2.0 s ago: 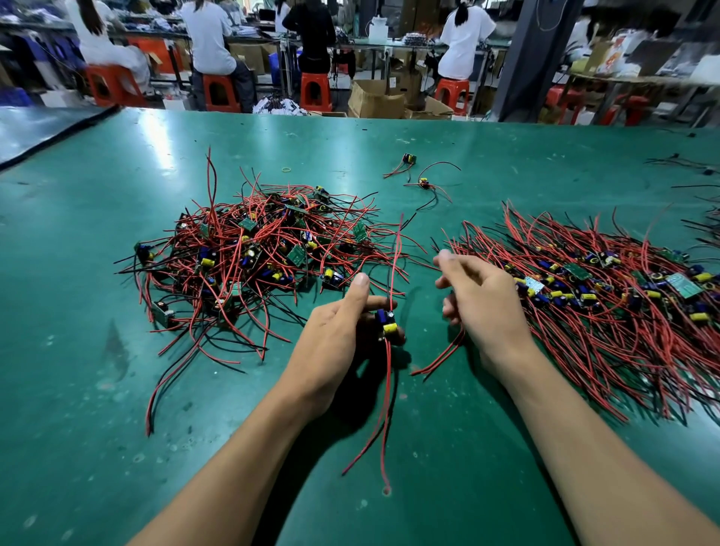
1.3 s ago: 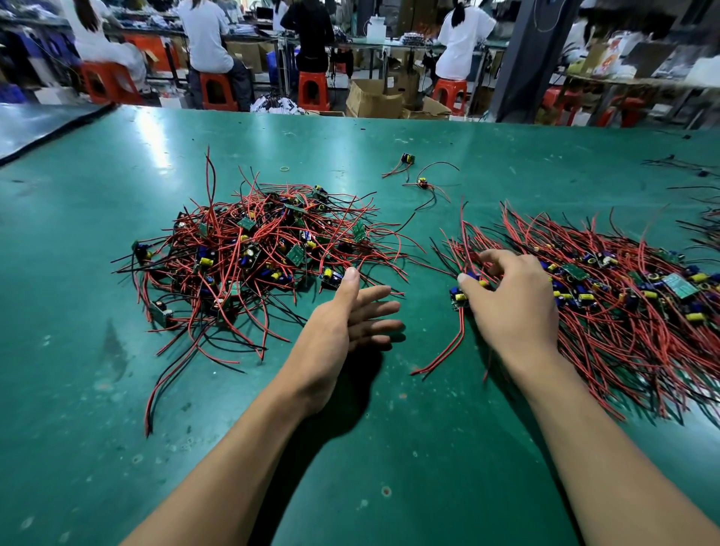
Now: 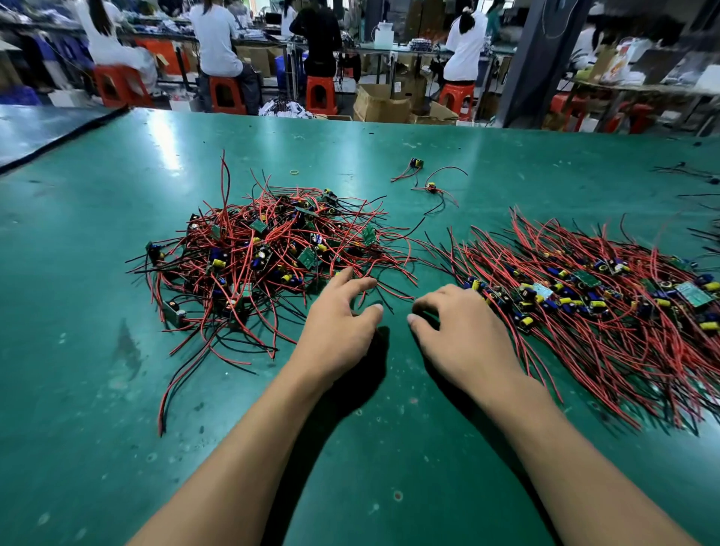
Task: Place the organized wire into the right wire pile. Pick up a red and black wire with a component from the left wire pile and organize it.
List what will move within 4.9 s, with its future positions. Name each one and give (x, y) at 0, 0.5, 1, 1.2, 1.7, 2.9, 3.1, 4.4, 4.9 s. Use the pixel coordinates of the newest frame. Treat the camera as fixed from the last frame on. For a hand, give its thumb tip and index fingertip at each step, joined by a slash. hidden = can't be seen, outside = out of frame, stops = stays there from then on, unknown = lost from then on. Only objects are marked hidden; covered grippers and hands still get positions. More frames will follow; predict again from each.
red and black wire with component: (347, 289) (360, 315) (381, 307) (384, 310) (436, 312) (434, 309) (430, 311) (390, 346) (386, 354)
left hand: (378, 305)/(377, 278) (378, 311)/(392, 300) (391, 299)/(405, 274) (388, 308)/(407, 277) (388, 301)/(400, 314) (408, 311)/(401, 312) (413, 326)/(399, 316) (405, 325)/(413, 336) (402, 321)/(416, 332)
right hand: (412, 309)/(416, 304) (399, 306)/(408, 287) (403, 282)/(401, 269) (409, 272)/(415, 263) (423, 272)/(421, 265) (423, 269)/(406, 248) (403, 285)/(399, 246) (397, 302)/(404, 295) (392, 316)/(380, 307)

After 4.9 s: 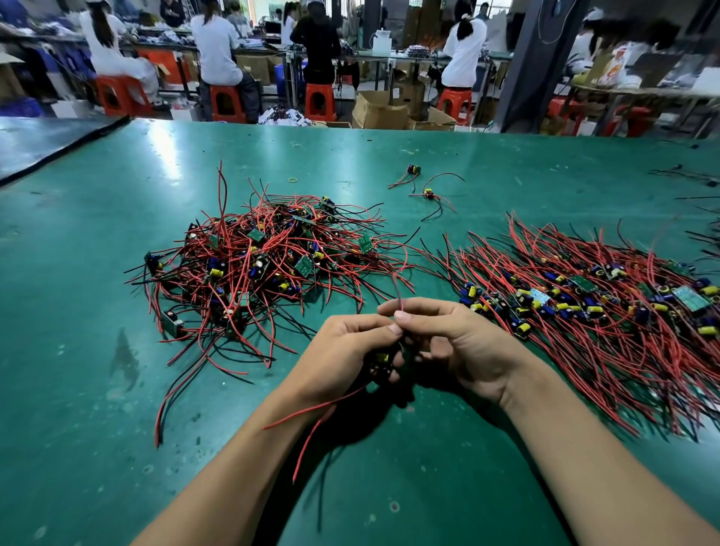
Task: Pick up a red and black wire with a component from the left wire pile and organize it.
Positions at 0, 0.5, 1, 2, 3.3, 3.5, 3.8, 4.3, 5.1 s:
red and black wire with component: (382, 362) (388, 355) (390, 361) (386, 365) (392, 360) (394, 364) (395, 366) (380, 337) (377, 294)
left hand: (398, 329)/(412, 339) (403, 329)/(409, 349) (407, 337)/(411, 358) (409, 339)/(415, 361) (408, 336)/(413, 357) (411, 339)/(417, 360) (413, 341)/(418, 361) (381, 303)/(392, 318) (366, 283)/(366, 298)
right hand: (388, 324)/(377, 315) (405, 293)/(414, 297) (435, 279)/(445, 285) (474, 257)/(478, 283) (438, 277)/(425, 292) (447, 267)/(442, 289) (463, 261)/(460, 279) (420, 286)/(415, 296) (382, 296)/(383, 317)

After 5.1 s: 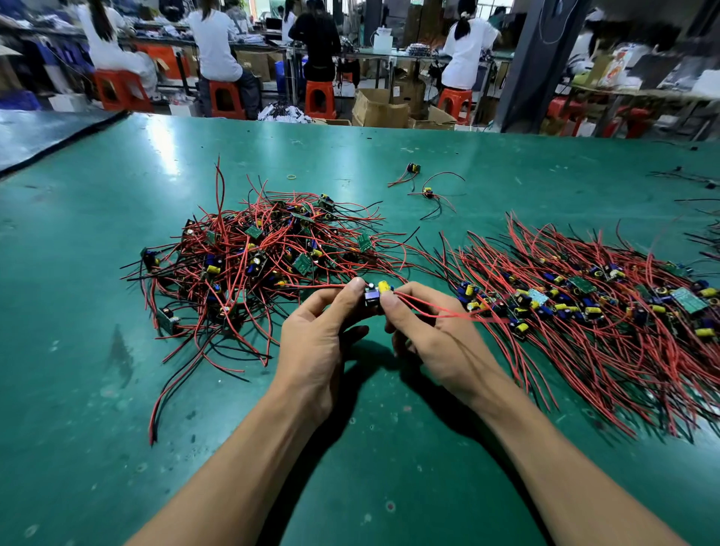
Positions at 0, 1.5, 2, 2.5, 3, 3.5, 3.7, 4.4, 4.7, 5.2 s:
red and black wire with component: (376, 293) (396, 335) (391, 338) (399, 355) (404, 365) (401, 363) (401, 365) (393, 361) (385, 351) (391, 355)
left hand: (364, 281)/(365, 296) (401, 318)/(395, 327) (392, 317)/(401, 324) (406, 334)/(414, 343) (413, 345)/(421, 354) (410, 343)/(417, 352) (411, 346)/(420, 357) (402, 338)/(412, 349) (391, 328)/(404, 335) (399, 332)/(408, 342)
right hand: (381, 295)/(382, 316) (390, 313)/(374, 309) (387, 306)/(375, 307) (396, 294)/(384, 312) (435, 268)/(421, 283) (459, 263)/(445, 265) (459, 267)/(444, 267) (446, 263)/(434, 276) (389, 326)/(372, 316) (417, 282)/(409, 289)

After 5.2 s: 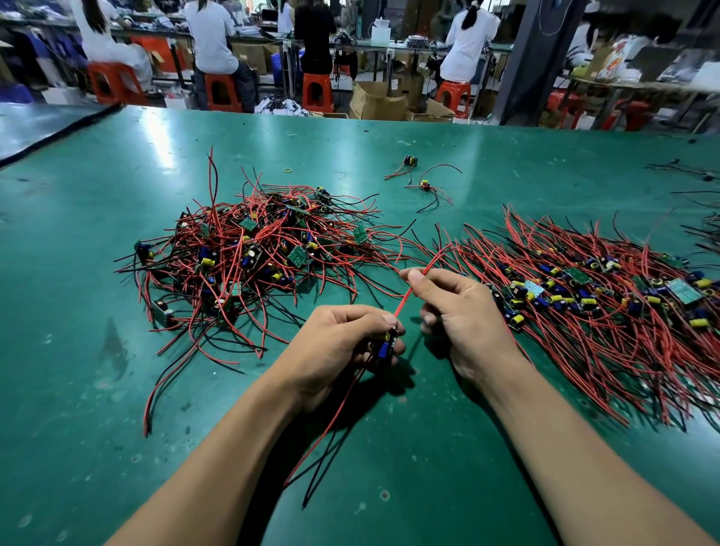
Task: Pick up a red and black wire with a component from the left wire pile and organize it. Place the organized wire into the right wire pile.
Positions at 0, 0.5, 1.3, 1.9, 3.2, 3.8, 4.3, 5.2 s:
red and black wire with component: (385, 346) (389, 351) (386, 332) (397, 298) (463, 283) (463, 283) hidden hidden
red and black wire with component: (298, 257) (298, 257) (298, 257) (298, 257) (298, 257) (345, 308) (389, 307) (375, 314)
left hand: (393, 323)/(402, 332) (400, 328)/(409, 341) (358, 273)/(398, 310) (334, 261)/(376, 277) (324, 279)/(301, 254) (379, 302)/(374, 310) (368, 306)/(363, 308) (384, 315)/(388, 314)
right hand: (412, 273)/(404, 281) (446, 258)/(451, 277) (467, 239)/(440, 264) (382, 301)/(389, 274) (405, 308)/(416, 300) (403, 270)/(391, 301) (394, 287)/(387, 288) (388, 282)/(390, 299)

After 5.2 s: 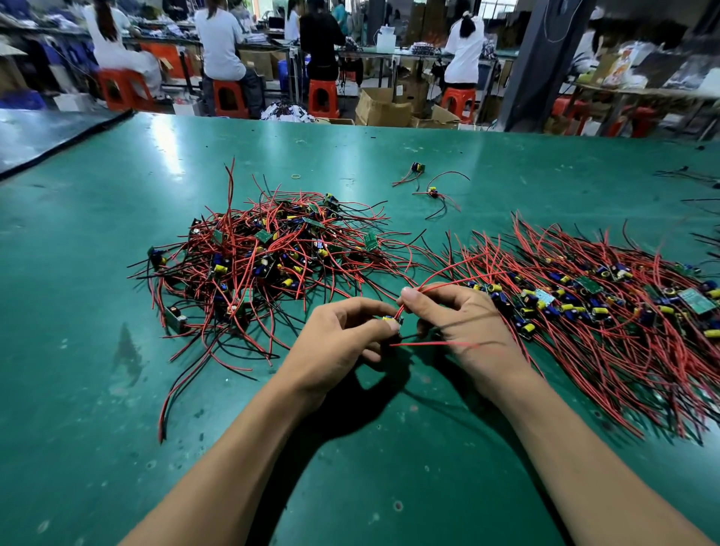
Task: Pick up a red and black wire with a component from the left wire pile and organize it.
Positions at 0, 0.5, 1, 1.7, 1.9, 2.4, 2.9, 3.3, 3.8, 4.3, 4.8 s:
red and black wire with component: (389, 323) (383, 350) (383, 354) (389, 358) (392, 360) (387, 363) (376, 336) (357, 311) (375, 308) (377, 294) (405, 287)
left hand: (396, 323)/(401, 322) (393, 326)/(404, 338) (394, 327)/(405, 341) (400, 333)/(408, 346) (403, 336)/(413, 350) (402, 340)/(409, 354) (384, 315)/(397, 327) (354, 288)/(355, 291) (372, 301)/(369, 291) (375, 294)/(364, 291) (396, 330)/(389, 294)
right hand: (400, 290)/(402, 308) (392, 305)/(395, 318) (394, 299)/(387, 309) (442, 267)/(435, 286) (456, 264)/(449, 283) (464, 264)/(460, 282) (472, 251)/(430, 281) (369, 334)/(366, 310) (387, 299)/(380, 300) (406, 282)/(394, 285) (411, 285)/(405, 292)

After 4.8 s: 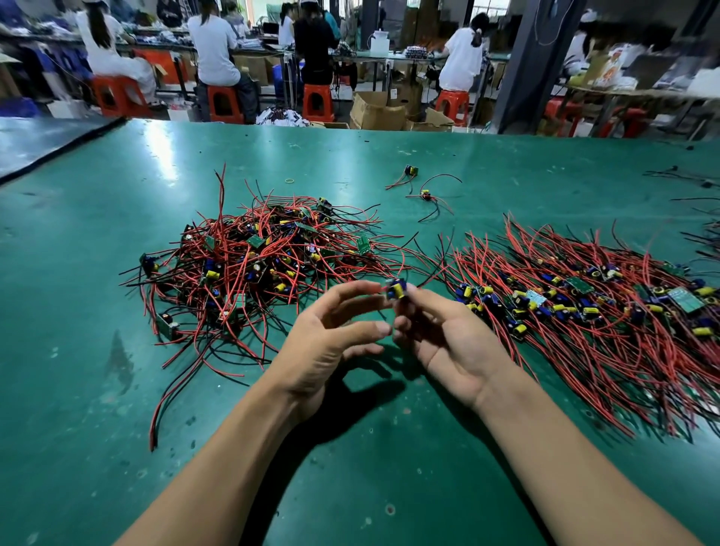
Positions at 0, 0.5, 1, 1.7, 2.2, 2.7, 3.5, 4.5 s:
red and black wire with component: (395, 290) (401, 350) (393, 342) (383, 355) (381, 359) (376, 356) (378, 337) (476, 288)
left hand: (387, 333)/(380, 297) (397, 331)/(393, 326) (387, 328)/(392, 324) (397, 335)/(400, 342) (398, 338)/(400, 346) (389, 339)/(395, 346) (376, 302)/(391, 322) (336, 274)/(370, 289)
right hand: (403, 288)/(396, 295) (381, 326)/(395, 329) (387, 309)/(388, 316) (388, 301)/(395, 300) (419, 278)/(435, 286) (435, 274)/(441, 285) (453, 256)/(439, 273) (452, 281)/(459, 269)

